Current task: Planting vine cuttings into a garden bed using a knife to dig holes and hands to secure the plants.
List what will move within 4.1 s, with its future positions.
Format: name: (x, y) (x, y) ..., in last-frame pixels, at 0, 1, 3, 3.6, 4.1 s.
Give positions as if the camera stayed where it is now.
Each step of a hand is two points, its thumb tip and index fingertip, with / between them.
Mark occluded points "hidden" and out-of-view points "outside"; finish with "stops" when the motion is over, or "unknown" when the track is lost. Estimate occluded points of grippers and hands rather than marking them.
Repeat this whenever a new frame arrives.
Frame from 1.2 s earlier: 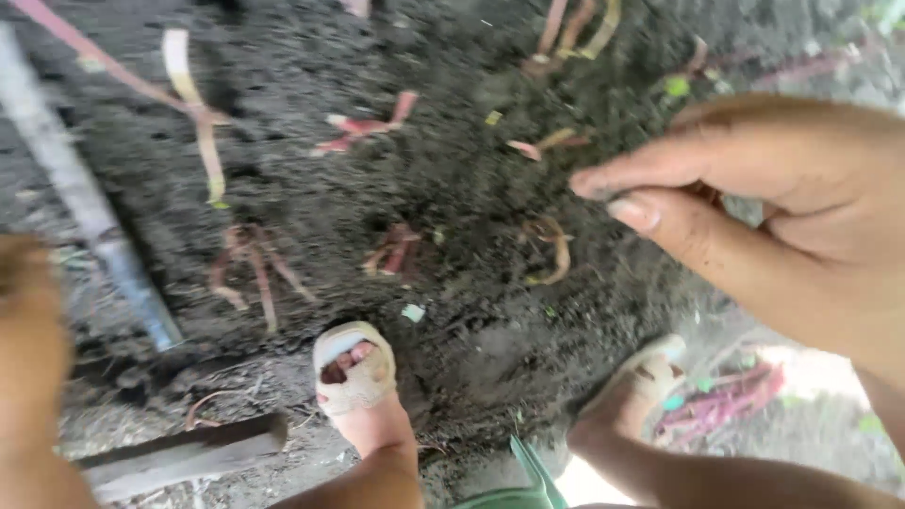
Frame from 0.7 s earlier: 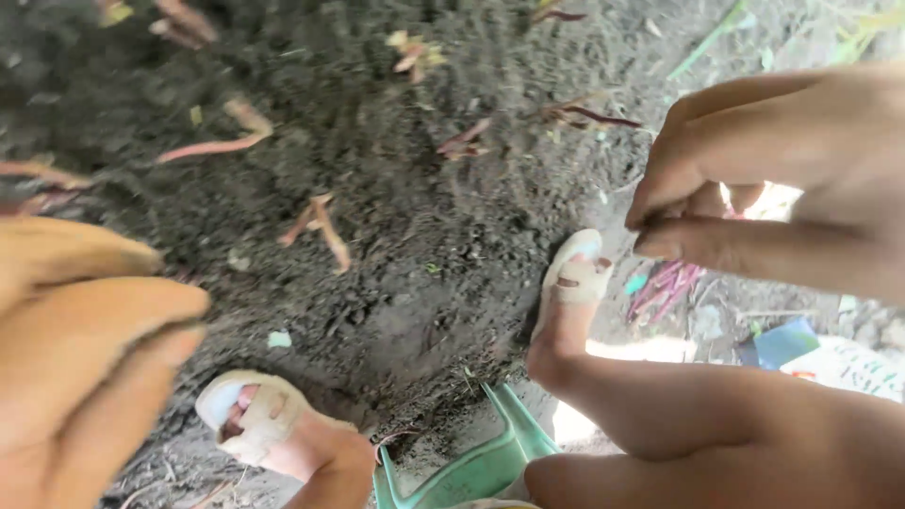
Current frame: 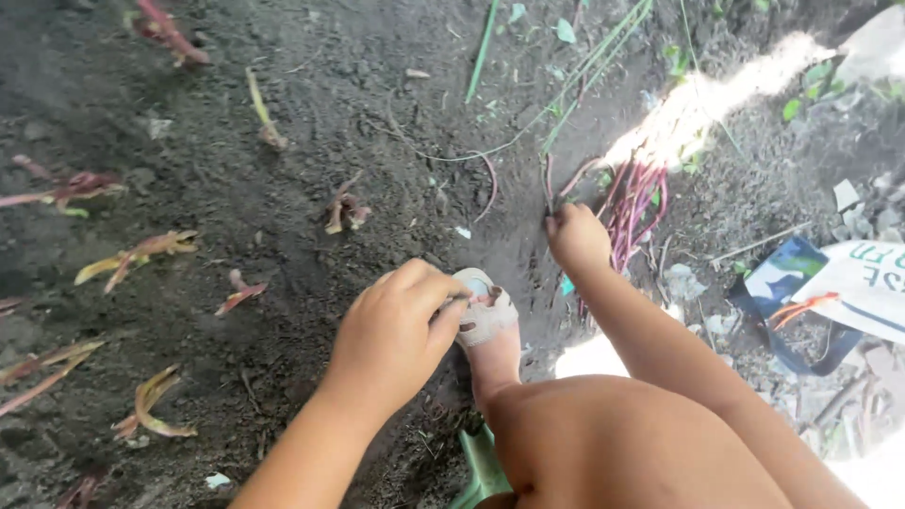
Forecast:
short pink vine cutting: (549, 184) (433, 228) hidden outside outside
curved purple vine cutting: (577, 178) (589, 169) hidden outside outside
left hand: (457, 307)/(461, 297) (451, 274)/(452, 263) outside outside outside
right hand: (546, 223)/(558, 227) (573, 179)/(575, 184) outside outside outside

